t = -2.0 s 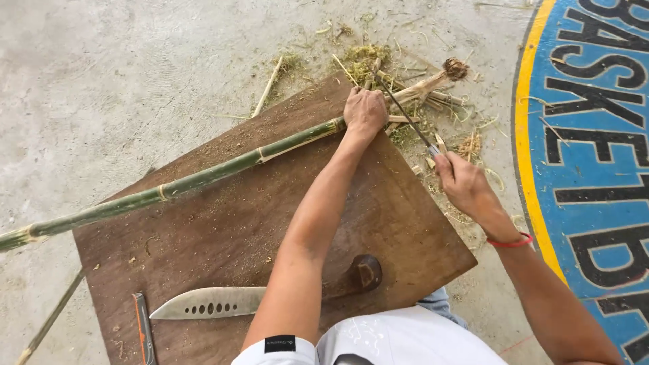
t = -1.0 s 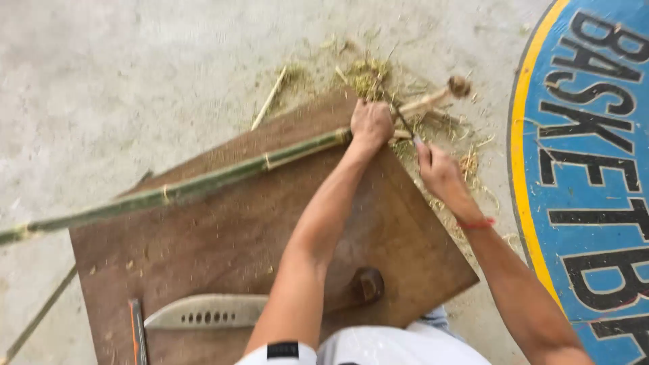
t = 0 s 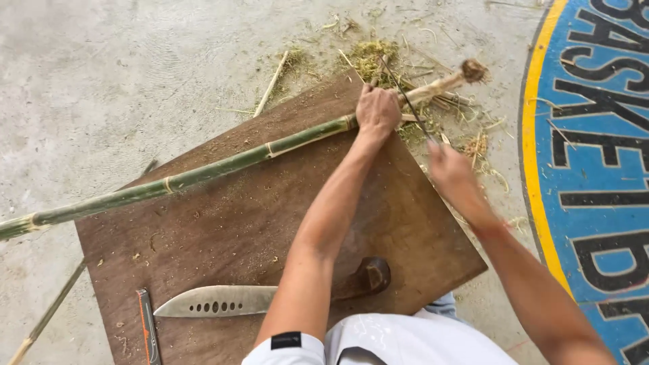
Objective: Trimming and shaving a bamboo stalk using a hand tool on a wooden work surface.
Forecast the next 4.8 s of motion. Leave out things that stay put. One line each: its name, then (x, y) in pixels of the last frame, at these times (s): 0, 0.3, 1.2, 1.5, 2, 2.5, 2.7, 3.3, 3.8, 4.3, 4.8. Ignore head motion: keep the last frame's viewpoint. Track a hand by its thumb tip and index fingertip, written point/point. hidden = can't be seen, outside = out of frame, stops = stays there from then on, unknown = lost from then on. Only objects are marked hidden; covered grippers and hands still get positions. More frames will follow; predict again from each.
thin-bladed hand saw: (419, 121) (419, 114) (424, 129) (411, 100) (391, 90) (443, 153) (393, 89) (412, 114) (459, 163) (404, 98) (426, 134)
right hand: (433, 143)/(435, 165) (438, 145)/(442, 161) (441, 155)/(444, 169) (428, 126)/(431, 150) (406, 117)/(410, 134) (461, 178)/(461, 196) (408, 115)/(411, 133) (428, 141)/(433, 155) (485, 193)/(483, 211) (421, 127)/(421, 148) (447, 163)/(451, 181)

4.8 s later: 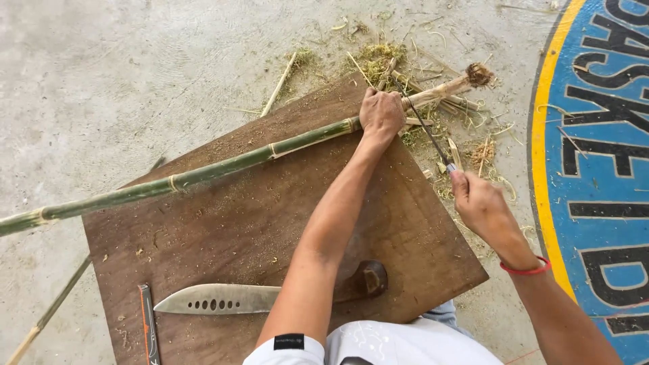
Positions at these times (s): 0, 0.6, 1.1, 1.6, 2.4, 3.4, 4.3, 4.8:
thin-bladed hand saw: (434, 143) (415, 108) (423, 131) (405, 98) (412, 111) (414, 108) (412, 105) (428, 105)
left hand: (392, 101)/(390, 113) (401, 106)/(394, 119) (391, 103)/(391, 118) (394, 100)/(393, 109) (389, 111)/(391, 116) (397, 104)/(390, 113) (400, 125)/(391, 103) (398, 123)/(401, 103)
right hand: (454, 173)/(458, 190) (429, 136)/(431, 147) (441, 157)/(443, 168) (418, 126)/(421, 138) (432, 138)/(428, 152) (424, 122)/(426, 148) (429, 141)/(426, 152) (441, 139)/(440, 154)

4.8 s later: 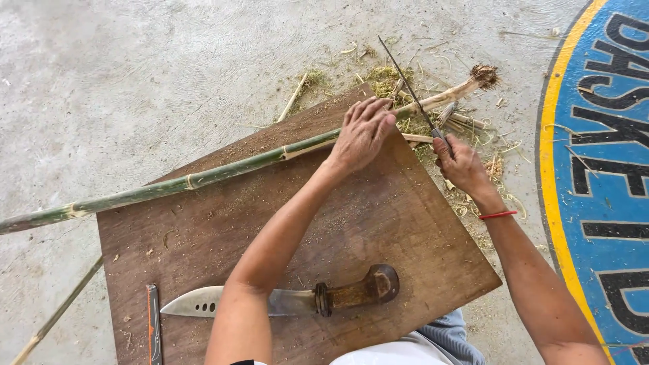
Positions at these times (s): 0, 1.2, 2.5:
long green bamboo stalk with root end: (253, 162) (254, 159) (255, 142)
thin-bladed hand saw: (422, 111) (429, 130) (436, 145)
left hand: (394, 128)/(396, 109) (386, 127)/(379, 112) (406, 110)/(391, 104)
right hand: (435, 141)/(436, 157) (448, 154)/(448, 173) (454, 173)/(445, 191)

